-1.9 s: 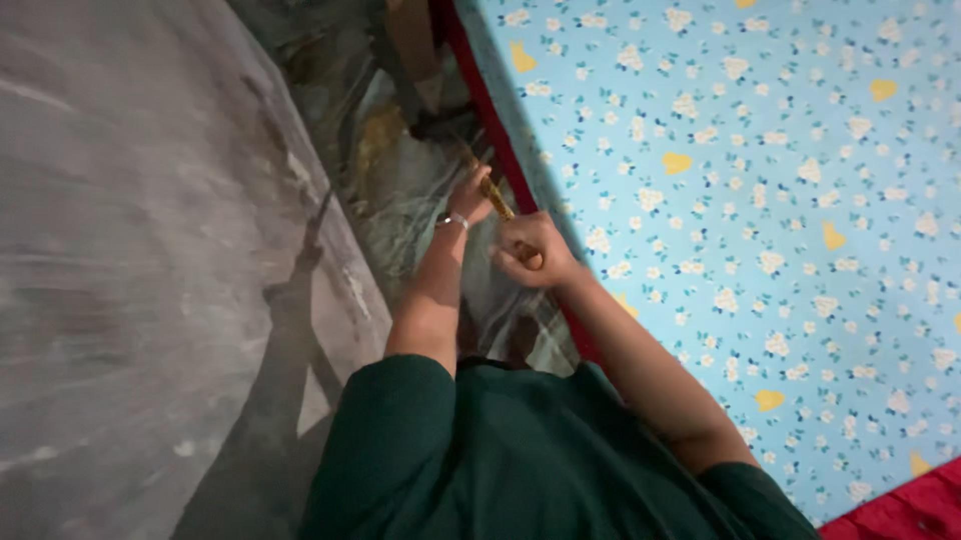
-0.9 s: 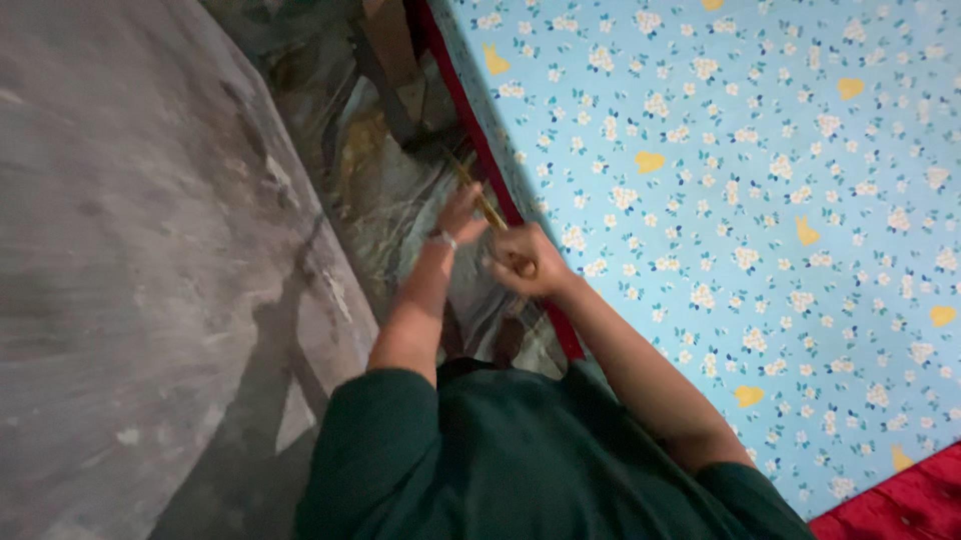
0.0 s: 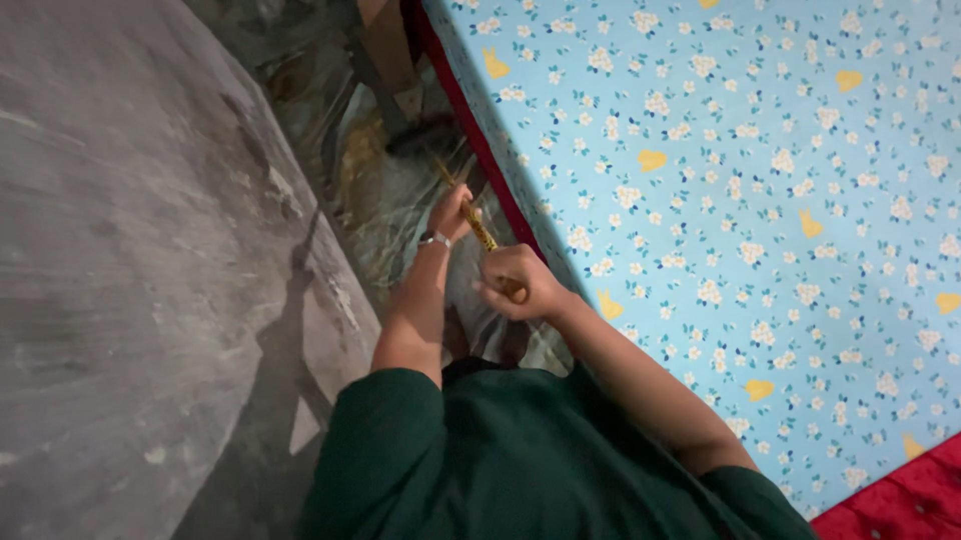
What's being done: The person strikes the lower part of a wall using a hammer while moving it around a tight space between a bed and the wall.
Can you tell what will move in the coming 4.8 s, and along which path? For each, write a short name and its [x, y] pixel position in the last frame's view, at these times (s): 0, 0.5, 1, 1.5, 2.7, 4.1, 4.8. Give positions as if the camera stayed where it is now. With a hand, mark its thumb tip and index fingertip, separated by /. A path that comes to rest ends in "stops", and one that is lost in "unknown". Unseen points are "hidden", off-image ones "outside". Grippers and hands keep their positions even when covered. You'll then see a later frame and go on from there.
broom with yellow handle and black head: [468, 212] [511, 284] [439, 245] [406, 268] [378, 216] [498, 283] [509, 240]
left hand: [482, 208]/[469, 201] [528, 272]/[509, 278] [459, 240]/[447, 237] [436, 247]/[417, 258] [401, 209]/[384, 194] [519, 276]/[497, 280] [516, 245]/[511, 233]
right hand: [481, 288]/[513, 288] [513, 347]/[549, 364] [435, 297]/[432, 294] [394, 360]/[433, 363] [385, 285]/[409, 274] [508, 317]/[535, 339] [521, 268]/[550, 286]

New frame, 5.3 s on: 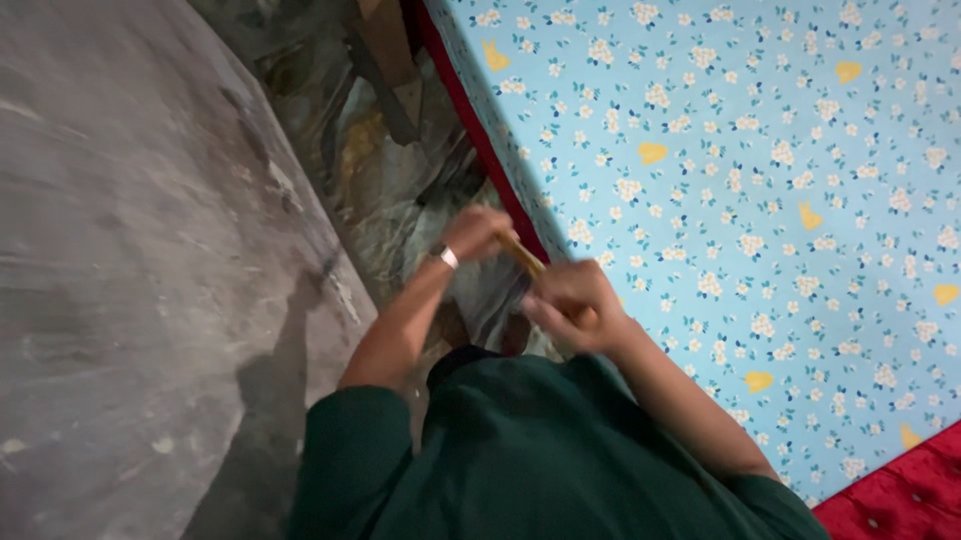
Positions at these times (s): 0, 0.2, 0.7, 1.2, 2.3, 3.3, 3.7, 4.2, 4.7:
broom with yellow handle and black head: [508, 241] [471, 197] [518, 279] [409, 208] [387, 250] [440, 243] [456, 266] [454, 242] [492, 253]
left hand: [511, 239]/[498, 237] [480, 200]/[472, 189] [533, 272]/[518, 273] [428, 206]/[416, 194] [411, 247]/[396, 238] [460, 247]/[448, 235] [471, 261]/[462, 259] [470, 240]/[460, 240] [506, 239]/[489, 246]
right hand: [536, 305]/[552, 325] [490, 260]/[516, 276] [521, 321]/[544, 338] [421, 284]/[449, 276] [388, 310]/[417, 300] [434, 275]/[459, 282] [462, 323]/[493, 335] [453, 287]/[478, 293] [511, 332]/[544, 345]

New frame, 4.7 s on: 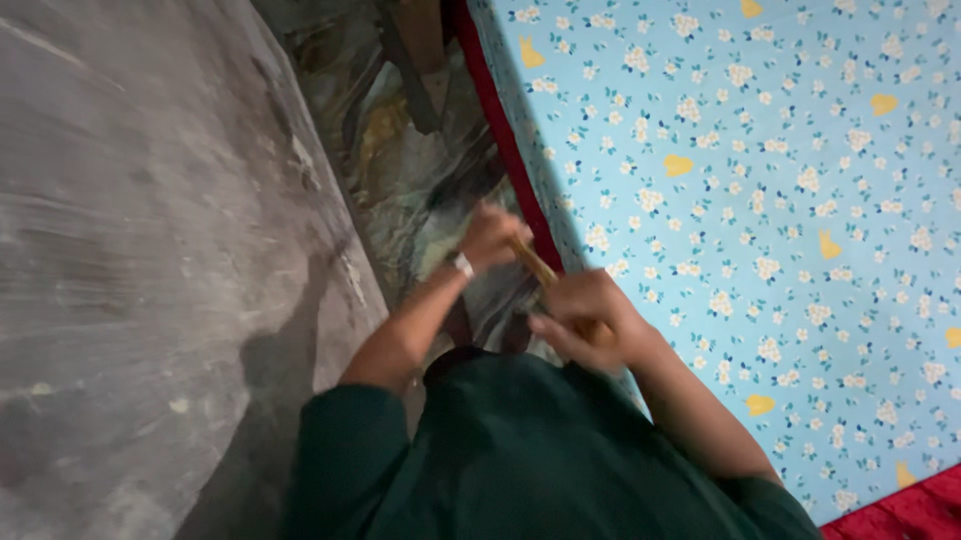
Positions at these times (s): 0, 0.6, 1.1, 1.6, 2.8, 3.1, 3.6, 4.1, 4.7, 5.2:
broom with yellow handle and black head: [520, 247] [569, 262] [585, 281] [481, 240] [403, 171] [471, 237] [415, 199] [439, 273] [458, 204] [517, 276]
left hand: [530, 236]/[511, 241] [562, 274]/[556, 255] [572, 284]/[572, 261] [486, 227]/[470, 230] [433, 171]/[412, 149] [489, 233]/[477, 231] [440, 193]/[428, 196] [465, 260]/[448, 271] [474, 194]/[462, 199] [535, 265]/[506, 268]
right hand: [541, 327]/[571, 343] [594, 293]/[626, 311] [599, 293]/[621, 321] [526, 313]/[546, 327] [409, 248]/[438, 243] [468, 249]/[485, 270] [418, 270]/[448, 282] [437, 303]/[464, 316] [471, 256]/[492, 270] [554, 358]/[574, 375]

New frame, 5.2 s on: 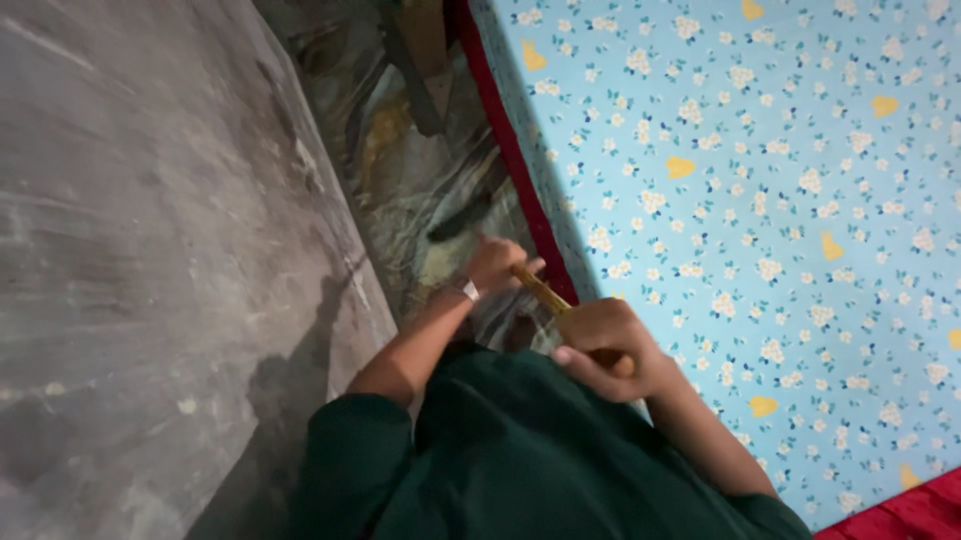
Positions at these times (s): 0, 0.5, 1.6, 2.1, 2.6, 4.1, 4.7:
broom with yellow handle and black head: [524, 274] [511, 225] [584, 295] [483, 257] [498, 330] outside outside
left hand: [540, 263]/[511, 266] [518, 223]/[509, 219] [584, 283]/[561, 286] [485, 248]/[467, 225] [516, 303]/[494, 308] [559, 51]/[560, 55] [525, 67]/[533, 70]
right hand: [565, 357]/[585, 374] [520, 277]/[548, 287] [608, 352]/[642, 365] [506, 352]/[535, 346] [524, 397]/[555, 403] outside outside

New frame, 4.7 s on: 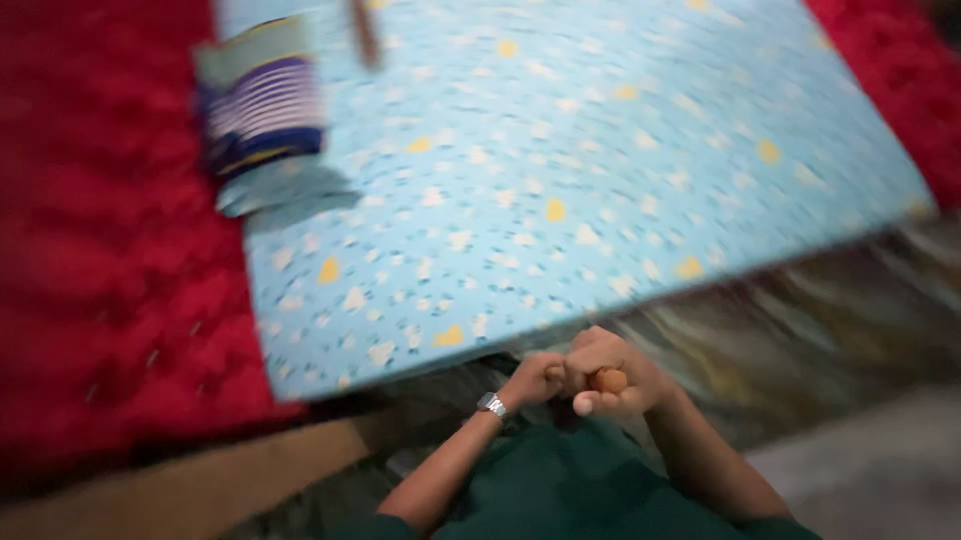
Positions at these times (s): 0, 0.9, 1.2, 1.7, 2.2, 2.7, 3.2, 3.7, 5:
broom with yellow handle and black head: [568, 375] [755, 419] [764, 372] [761, 312] [771, 376] [771, 349] [741, 412] [766, 412] [881, 478]
left hand: [559, 381]/[563, 374] [708, 433]/[707, 424] [717, 402]/[704, 390] [734, 335]/[736, 329] [704, 398]/[698, 390] [734, 363]/[736, 358] [675, 435]/[678, 427] [718, 406]/[724, 401] [776, 473]/[790, 481]
right hand: [580, 409]/[604, 394] [916, 462]/[877, 466] [913, 359]/[890, 380] [760, 285]/[772, 317] [938, 358]/[918, 384] [797, 335]/[797, 371] [890, 395]/[865, 421] [802, 433]/[802, 469] outside

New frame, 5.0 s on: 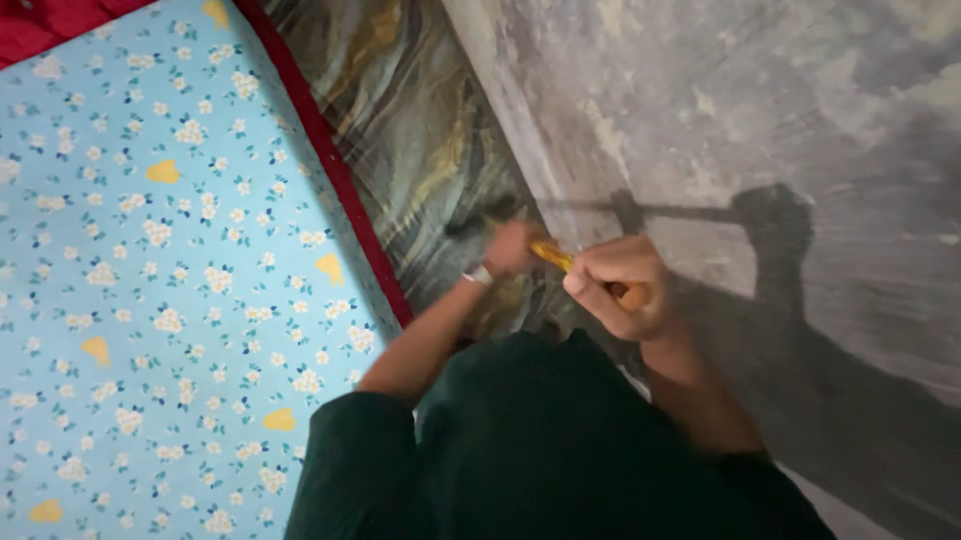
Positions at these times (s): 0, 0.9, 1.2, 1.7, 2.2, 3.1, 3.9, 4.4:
broom with yellow handle and black head: [542, 249] [533, 215] [551, 274] [483, 208] [533, 276] [497, 258] [400, 189] [380, 238]
left hand: [542, 260]/[548, 244] [529, 218]/[528, 208] [563, 298]/[574, 279] [485, 200]/[482, 195] [552, 284]/[560, 262] [533, 266]/[533, 256] [432, 190]/[426, 174] [423, 245]/[422, 236]
right hand: [566, 277]/[599, 300] [561, 255]/[590, 274] [535, 242]/[565, 266] [494, 283]/[529, 289] [514, 249]/[545, 275] [474, 240]/[525, 255] [371, 255]/[401, 226] [319, 258]/[365, 242]

